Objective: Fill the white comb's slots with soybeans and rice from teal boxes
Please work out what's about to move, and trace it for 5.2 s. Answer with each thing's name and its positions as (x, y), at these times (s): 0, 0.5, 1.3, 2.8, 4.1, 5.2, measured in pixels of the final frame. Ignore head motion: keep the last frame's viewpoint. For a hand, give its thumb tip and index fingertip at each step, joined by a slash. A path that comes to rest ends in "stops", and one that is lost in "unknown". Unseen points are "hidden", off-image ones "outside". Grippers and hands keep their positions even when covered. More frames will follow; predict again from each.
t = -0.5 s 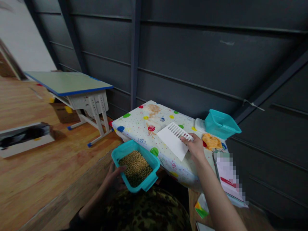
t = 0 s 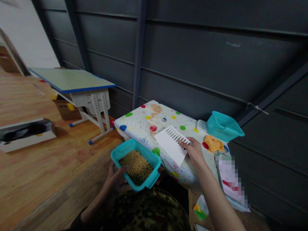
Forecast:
white slotted comb scraper: (172, 144) (170, 147) (173, 141) (170, 138) (169, 138) (161, 139)
teal box of soybeans: (136, 166) (137, 166) (138, 166) (136, 163) hidden (133, 159)
right hand: (179, 141)/(183, 141) (175, 143)/(180, 144) (179, 138)/(183, 139) (176, 135)/(179, 136) (174, 135)/(179, 136) (168, 136)/(172, 135)

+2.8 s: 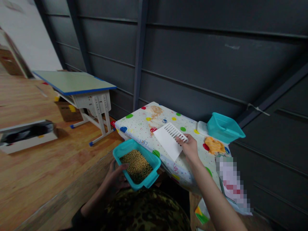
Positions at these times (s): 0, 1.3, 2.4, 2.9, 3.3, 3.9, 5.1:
white slotted comb scraper: (170, 140) (169, 140) (162, 141) (165, 129) (164, 130) stops
teal box of soybeans: (137, 165) hidden (134, 161) (133, 162) stops
right hand: (176, 137)/(180, 137) (175, 137)/(179, 137) (168, 137)/(172, 137) (171, 128)/(175, 128) (170, 128)/(174, 129) stops

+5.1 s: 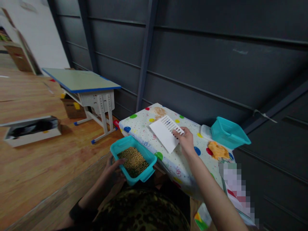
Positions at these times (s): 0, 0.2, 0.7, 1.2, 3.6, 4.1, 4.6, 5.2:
white slotted comb scraper: (166, 132) (173, 131) (171, 131) (166, 132) (167, 130) (164, 129) (161, 130) (155, 134)
right hand: (172, 130)/(177, 131) (179, 127)/(183, 129) (177, 130)/(181, 130) (173, 130)/(176, 130) (173, 128)/(176, 128) (170, 126)/(173, 126) (167, 127)/(170, 127) (160, 130)/(165, 130)

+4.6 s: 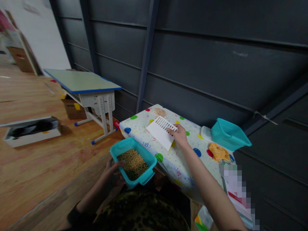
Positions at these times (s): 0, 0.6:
white slotted comb scraper: (162, 132) (155, 135)
right hand: (167, 129)/(171, 128) (160, 132)/(165, 132)

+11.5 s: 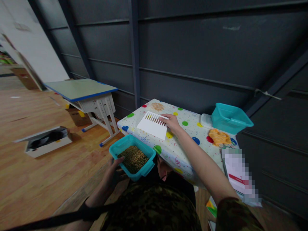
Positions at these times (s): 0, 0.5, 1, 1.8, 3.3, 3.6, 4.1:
white slotted comb scraper: (153, 124) (150, 129) (157, 122) (157, 125) (161, 119) (167, 117) (161, 119)
right hand: (157, 118)/(158, 117) (156, 123)/(158, 120) (162, 119)/(164, 116) (162, 120)/(163, 118) (167, 115)/(168, 114) (172, 113)/(173, 112) (167, 113)/(167, 113)

